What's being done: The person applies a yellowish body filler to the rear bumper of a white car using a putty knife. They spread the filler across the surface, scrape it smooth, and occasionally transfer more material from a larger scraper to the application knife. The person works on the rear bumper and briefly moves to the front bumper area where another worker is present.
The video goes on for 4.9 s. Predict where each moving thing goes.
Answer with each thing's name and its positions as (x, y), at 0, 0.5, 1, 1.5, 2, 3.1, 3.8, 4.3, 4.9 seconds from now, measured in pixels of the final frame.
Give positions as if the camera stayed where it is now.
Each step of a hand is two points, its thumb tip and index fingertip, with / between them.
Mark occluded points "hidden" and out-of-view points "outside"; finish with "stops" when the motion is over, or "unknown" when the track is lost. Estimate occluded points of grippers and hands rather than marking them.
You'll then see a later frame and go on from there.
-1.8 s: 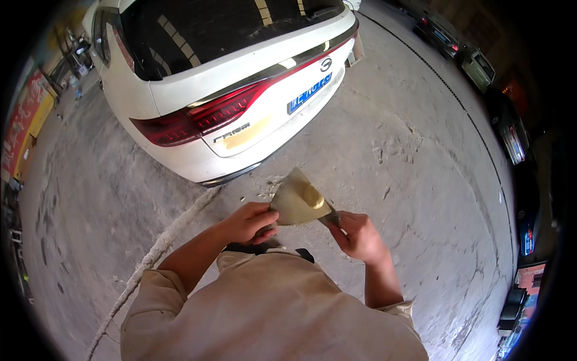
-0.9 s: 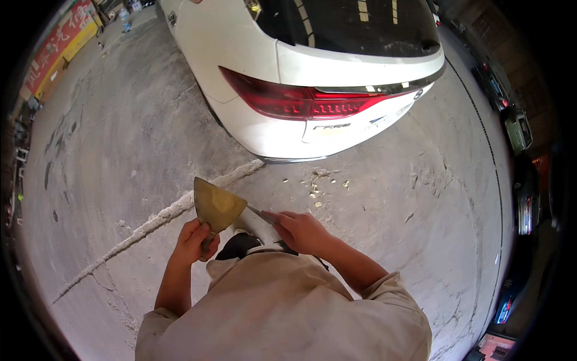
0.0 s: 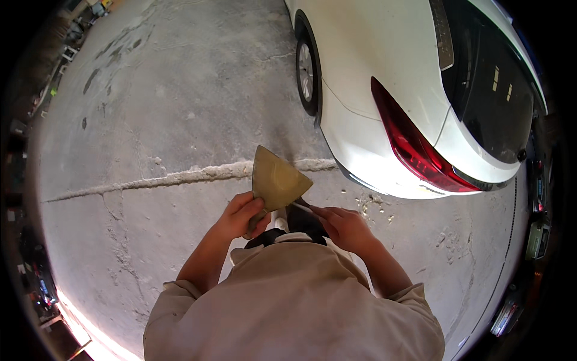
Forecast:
triangular putty knife with handle: (274, 184) (263, 93) (185, 39) outside outside outside outside outside outside
rectangular metal scraper: (304, 208) (273, 75) outside outside outside outside outside outside outside
left hand: (260, 202)/(271, 210) (244, 115)/(252, 81) (182, 47)/(188, 49) outside/(182, 1) outside outside outside outside outside
right hand: (326, 222)/(318, 209) (279, 82)/(269, 76) outside outside outside outside outside outside outside

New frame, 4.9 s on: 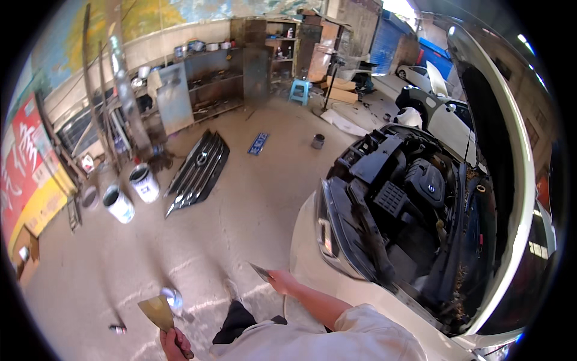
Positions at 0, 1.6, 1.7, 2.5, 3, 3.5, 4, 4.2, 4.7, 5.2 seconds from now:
triangular putty knife with handle: (160, 315) (293, 85) (298, 85) (354, 86) (376, 93) (388, 111) stops
rectangular metal scraper: (261, 273) (316, 162) (315, 164) (350, 144) (347, 152) (367, 146) (354, 133) (340, 121) (349, 115) (340, 109)
left hand: (170, 328)/(169, 323) (288, 86)/(288, 87) (292, 85)/(293, 86) (350, 85)/(351, 87) (372, 92)/(372, 92) (385, 110)/(384, 110) stops
right hand: (268, 278)/(267, 275) (311, 162)/(313, 165) (311, 163)/(313, 167) (349, 144)/(349, 147) (345, 149)/(345, 152) (366, 144)/(366, 148) (354, 130)/(352, 133) (340, 119)/(339, 122) (348, 112)/(346, 113) (340, 107)/(338, 107)

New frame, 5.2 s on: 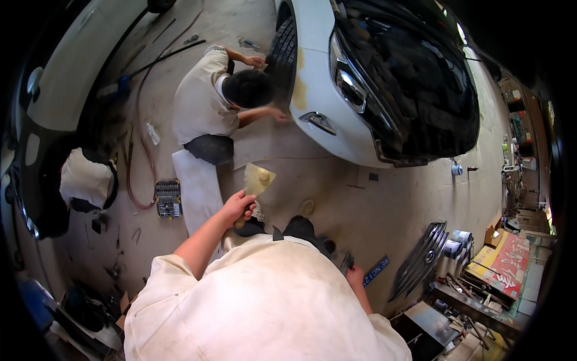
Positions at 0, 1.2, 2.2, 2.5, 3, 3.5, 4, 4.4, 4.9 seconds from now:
rectangular metal scraper: (347, 264) (341, 252) (336, 255) (334, 254) (333, 257) (342, 256) (345, 250) (344, 256) (339, 258)
left hand: (255, 197)/(254, 197) (246, 198)/(246, 198) (254, 202)/(252, 202) (253, 204)/(251, 205) (252, 204)/(250, 205) (264, 204)/(263, 204) (258, 207)/(256, 207) stops
right hand: (347, 267)/(350, 268) (341, 257)/(343, 258) (333, 266)/(335, 267) (332, 265)/(334, 264) (330, 265)/(331, 264) (341, 265)/(344, 265) (344, 256)/(348, 258) (342, 264)/(346, 265) (338, 264)/(341, 266)

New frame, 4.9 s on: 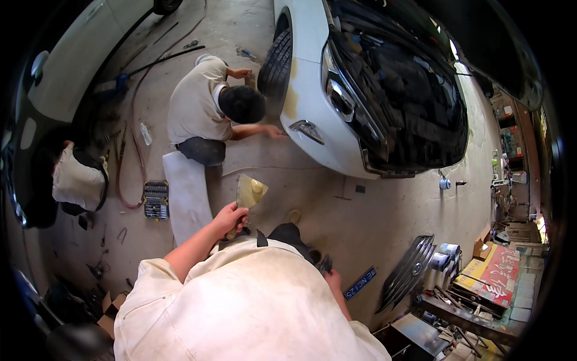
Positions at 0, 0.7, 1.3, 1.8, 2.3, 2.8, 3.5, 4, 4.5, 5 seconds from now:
triangular putty knife with handle: (249, 194) (248, 197) (242, 197) (241, 195) (238, 193) (242, 191) (243, 192) (239, 194) (262, 189) (259, 190)
rectangular metal scraper: (325, 265) (325, 263) (325, 261) (326, 258) (325, 254) (327, 254) (333, 250) (330, 247) (346, 241) (352, 239)
left hand: (247, 210)/(246, 211) (246, 213)/(244, 214) (241, 214)/(241, 214) (240, 211)/(239, 212) (238, 210)/(236, 211) (241, 207)/(240, 208) (242, 209)/(242, 209) (240, 211)/(239, 212) (259, 205)/(256, 210) (260, 210)/(256, 214)
right hand: (324, 272)/(327, 274) (326, 270)/(328, 269) (324, 268)/(328, 270) (325, 265)/(329, 268) (325, 262)/(327, 260) (326, 258)/(330, 260) (331, 257)/(334, 258) (328, 255)/(330, 254) (346, 250)/(347, 247) (351, 241)/(349, 237)

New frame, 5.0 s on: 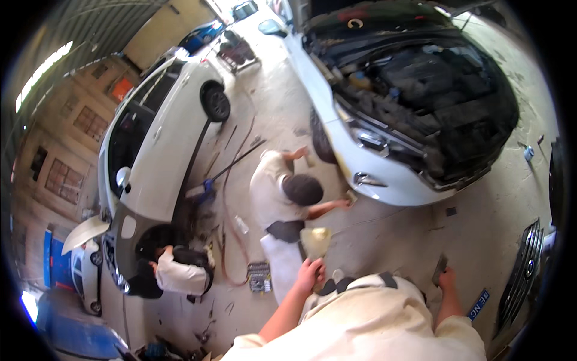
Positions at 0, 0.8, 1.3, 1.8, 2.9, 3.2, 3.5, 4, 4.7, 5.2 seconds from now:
triangular putty knife with handle: (315, 246) (340, 274) (354, 273) (351, 276) (368, 259) (397, 271) (395, 276) (385, 268) (404, 273) (390, 267)
rectangular metal scraper: (440, 269) (441, 258) (445, 279) (442, 268) (433, 241) (417, 274) (424, 275) (452, 247) (436, 263) (421, 257)
left hand: (319, 263)/(317, 267) (349, 289)/(348, 294) (361, 288)/(361, 287) (358, 292)/(359, 294) (382, 280)/(382, 271) (394, 283)/(400, 262) (385, 288)/(397, 268) (384, 287)/(387, 269) (400, 291)/(400, 297) (397, 288)/(401, 275)
right hand: (438, 271)/(437, 268) (443, 262)/(444, 260) (443, 279)/(446, 277) (442, 271)/(442, 270) (431, 240)/(430, 235) (423, 266)/(413, 261) (430, 268)/(419, 262) (461, 243)/(455, 232) (450, 269)/(445, 261) (433, 269)/(423, 264)

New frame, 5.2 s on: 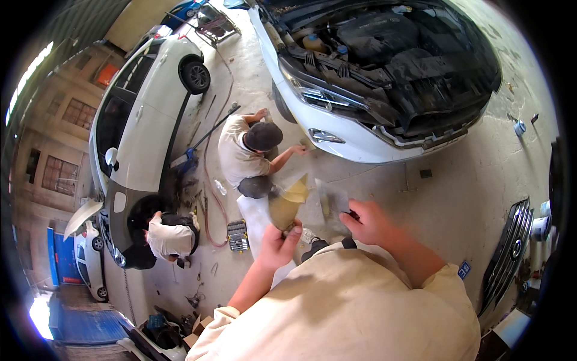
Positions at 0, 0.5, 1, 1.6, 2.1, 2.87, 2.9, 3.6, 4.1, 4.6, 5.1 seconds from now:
triangular putty knife with handle: (286, 206) (312, 219) (307, 211) (294, 203) (305, 210) (292, 209) (298, 207) (305, 206) (294, 199) (303, 204) (293, 204)
rectangular metal scraper: (333, 202) (339, 211) (316, 200) (332, 204) (336, 200) (334, 190) (332, 189) (314, 186) (334, 202) (347, 176) (333, 196)
left hand: (297, 229)/(301, 216) (299, 236)/(305, 211) (301, 225)/(307, 232) (302, 225)/(304, 218) (302, 229)/(299, 211) (304, 233)/(306, 221) (306, 231)/(307, 215) (303, 228)/(310, 226) (300, 225)/(302, 212) (308, 229)/(310, 217) (296, 233)/(302, 232)
right hand: (348, 217)/(338, 210) (346, 206)/(332, 195) (346, 209)/(326, 197) (344, 207)/(336, 204) (344, 193)/(333, 186) (351, 202)/(337, 194) (350, 203)/(338, 195) (343, 193)/(327, 183) (348, 203)/(342, 201) (355, 188)/(349, 168) (352, 207)/(343, 199)

